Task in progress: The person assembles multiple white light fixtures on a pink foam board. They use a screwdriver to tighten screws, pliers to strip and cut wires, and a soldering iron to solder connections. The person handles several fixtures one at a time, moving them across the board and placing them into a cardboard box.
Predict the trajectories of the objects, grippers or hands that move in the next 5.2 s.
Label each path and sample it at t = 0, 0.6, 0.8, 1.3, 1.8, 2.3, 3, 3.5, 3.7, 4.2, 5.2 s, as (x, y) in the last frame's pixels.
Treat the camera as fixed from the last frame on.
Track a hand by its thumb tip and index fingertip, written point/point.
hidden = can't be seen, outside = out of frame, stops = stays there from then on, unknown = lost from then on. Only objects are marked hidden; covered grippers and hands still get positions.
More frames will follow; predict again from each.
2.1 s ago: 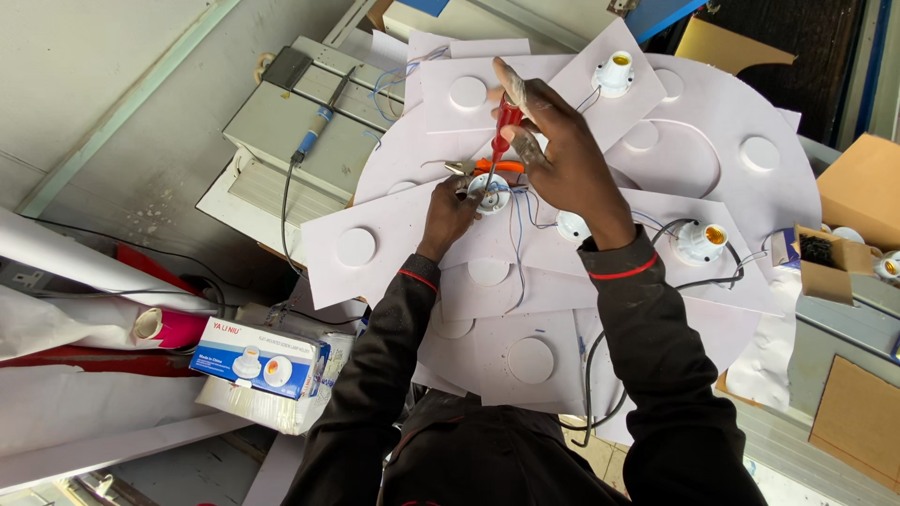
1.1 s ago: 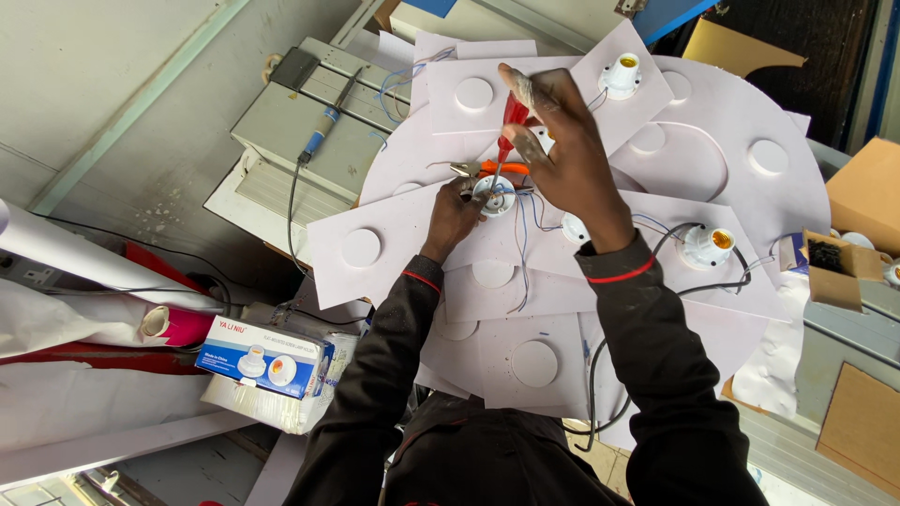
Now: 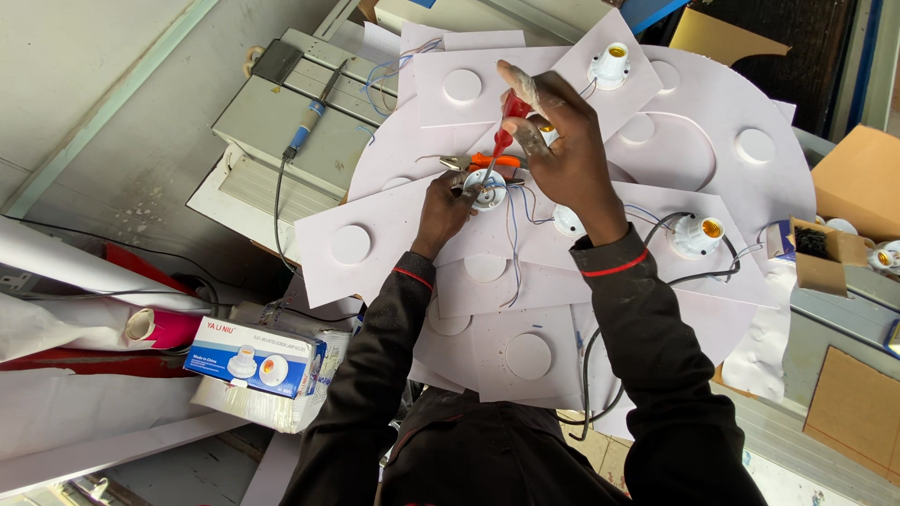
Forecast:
red-handled screwdriver: (503, 139) (525, 135) (627, 121) (611, 158) (622, 160) stops
white lamp holder: (485, 190) (486, 190) (487, 188) (485, 182) (484, 183) (483, 180) (487, 183) (494, 157) (498, 161) (509, 173) (509, 185)
thin blue and brown wire pair: (515, 250) (515, 250) (515, 250) (515, 250) (515, 250) (515, 250) (515, 250) (509, 252) (504, 252) (474, 177) (426, 233)
left hand: (479, 187)/(479, 176) (479, 186)/(481, 178) (477, 185)/(482, 175) (480, 176)/(485, 163) (480, 171)/(483, 162) (476, 171)/(484, 162) (480, 171)/(484, 163) (499, 178)/(459, 129) (524, 204)/(489, 185) (485, 164)/(489, 168) (498, 173)/(487, 177)
right hand: (507, 116)/(503, 65) (525, 110)/(552, 65) (695, 99)/(716, 104) (594, 179)/(601, 181) (529, 203)/(539, 203) (531, 192)/(532, 193) (531, 193)/(533, 192) (489, 159)/(483, 136) (504, 140)/(495, 134) (515, 151)/(509, 155) (497, 160)/(498, 168)

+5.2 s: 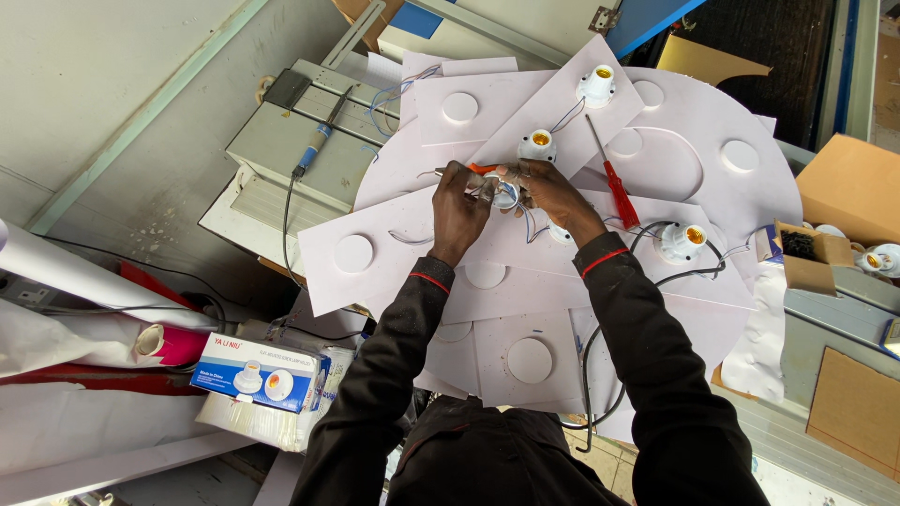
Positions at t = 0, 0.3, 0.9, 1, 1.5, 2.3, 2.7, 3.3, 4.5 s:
white lamp holder: (503, 193) (500, 191) (491, 193) (490, 193) (472, 187) (456, 206) (449, 215) stops
thin blue and brown wire pair: (426, 238) (415, 238) (394, 208) (394, 209) (382, 216) (362, 238) (356, 250) (409, 267) (409, 267)
left hand: (493, 182)/(483, 185) (490, 185)/(474, 182) (468, 189)/(468, 195) (464, 190)/(467, 192) (452, 189)/(451, 195) (433, 206)/(439, 205) (436, 244)/(431, 199) (461, 239)/(446, 205) (468, 237)/(441, 207)
right hand: (491, 169)/(493, 177) (492, 174)/(490, 174) (486, 182)/(479, 176) (484, 180)/(476, 176) (468, 206)/(466, 172) (453, 225)/(451, 191) (445, 235)/(442, 194) (463, 240)/(463, 189) (484, 193)/(479, 168)

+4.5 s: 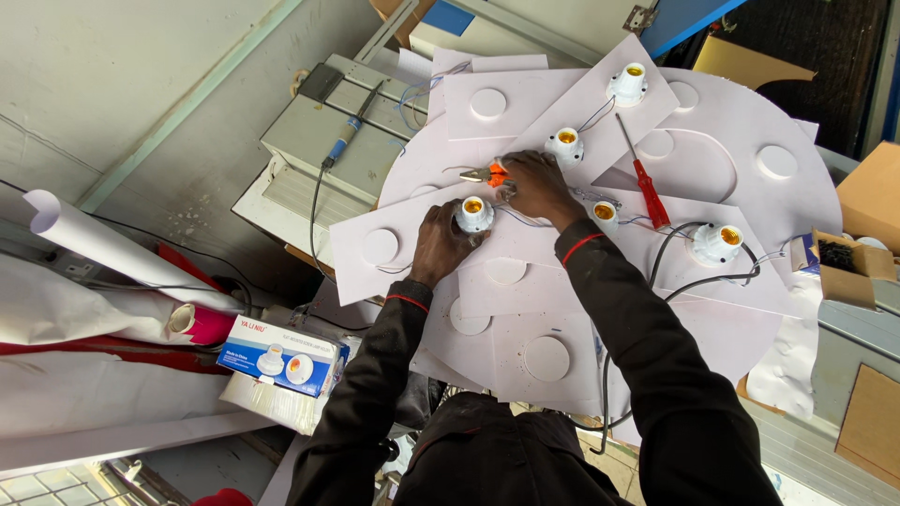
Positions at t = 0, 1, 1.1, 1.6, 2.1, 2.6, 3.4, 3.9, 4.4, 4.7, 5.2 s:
white lamp holder: (474, 214) (515, 214) stops
orange-handled pliers: (498, 174) (559, 250) (560, 250) (571, 249) stops
small cardboard box of screws: (844, 266) (844, 266) (844, 266) (844, 266) (844, 266) (843, 265) (671, 165) (553, 167) stops
left hand: (488, 235)/(463, 205) (521, 236)/(505, 202) (520, 236)/(505, 203) (521, 239)/(507, 203) (527, 242)/(514, 207) (525, 239)/(508, 206) stops
right hand: (506, 192)/(502, 167) (562, 263)/(561, 234) (563, 263)/(561, 235) (597, 259)/(604, 233) (768, 258)/(773, 240) (824, 292)/(853, 267) (661, 192)/(653, 162) (561, 153)/(557, 150) (552, 159)/(555, 152) (547, 159)/(554, 152) (542, 204)/(537, 190)

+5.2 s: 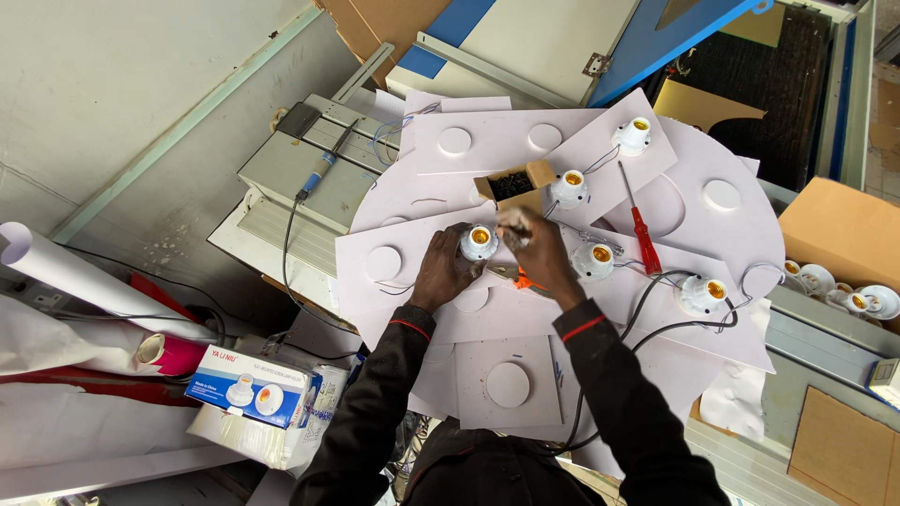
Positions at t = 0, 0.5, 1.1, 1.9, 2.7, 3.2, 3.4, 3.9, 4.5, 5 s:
red-handled screwdriver: (637, 216) (637, 216) (637, 216) (640, 216) (573, 214) (526, 214) (526, 213) (504, 213) (481, 208) (468, 208)
small black screw: (503, 228) (484, 253) (483, 255) (481, 253) stops
right hand: (501, 233)/(495, 220) (482, 254)/(484, 255) (485, 260)/(482, 258) (646, 238)/(666, 218) (620, 205)/(633, 184) (531, 201)/(550, 180) (529, 205)/(549, 184) (498, 196)/(526, 154) (476, 201)/(468, 154) (457, 207)/(441, 161)

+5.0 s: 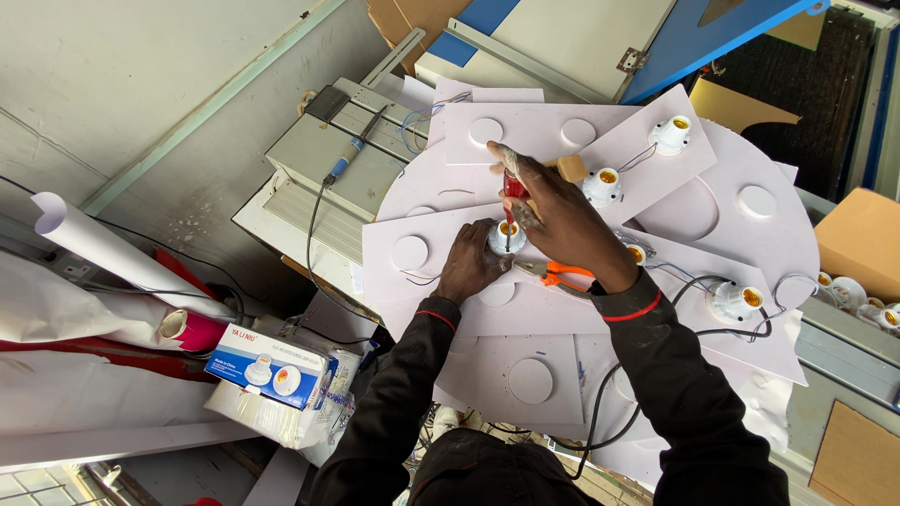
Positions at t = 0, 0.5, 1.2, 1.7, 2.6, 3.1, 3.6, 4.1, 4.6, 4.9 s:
red-handled screwdriver: (512, 201) (521, 204) (531, 200) (533, 201) (538, 208) (547, 210) (532, 223) (536, 218) (536, 219) (530, 226)
right hand: (502, 199)/(490, 151) (505, 198)/(504, 147) (532, 185)/(518, 126) (527, 183)/(522, 136) (536, 186)/(534, 147) (543, 193)/(551, 142) (524, 204)/(522, 161) (529, 210)/(534, 150) (530, 200)/(531, 158) (534, 210)/(514, 168)

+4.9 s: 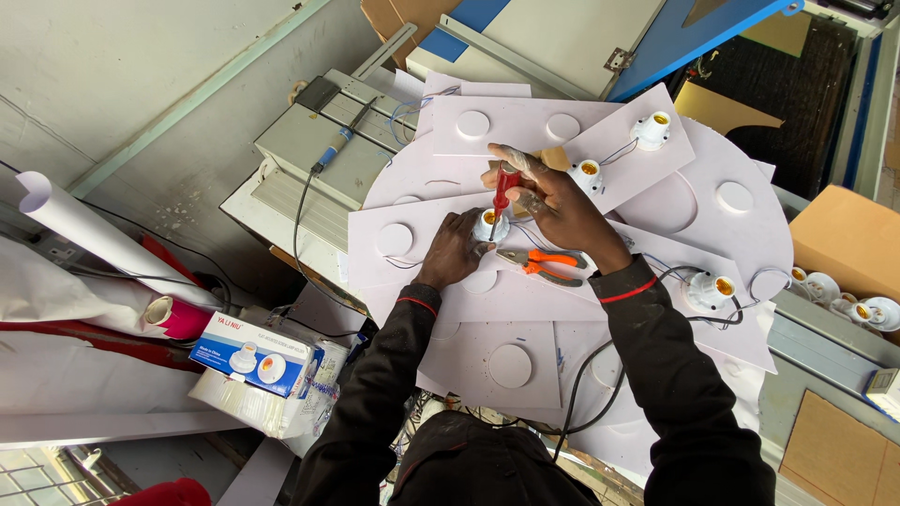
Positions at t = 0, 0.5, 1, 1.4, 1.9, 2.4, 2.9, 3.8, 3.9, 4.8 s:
red-handled screwdriver: (501, 200) (504, 199) (497, 198) (502, 196) (615, 136) (524, 163) (520, 186) (502, 188) (501, 189) (496, 195)
right hand: (510, 190)/(491, 148) (506, 198)/(492, 159) (500, 194)/(488, 154) (507, 195)/(496, 151) (607, 96)/(656, 52) (528, 140)/(529, 126) (527, 167)/(531, 152) (493, 182)/(502, 146) (498, 176)/(503, 139) (506, 178)/(496, 161)

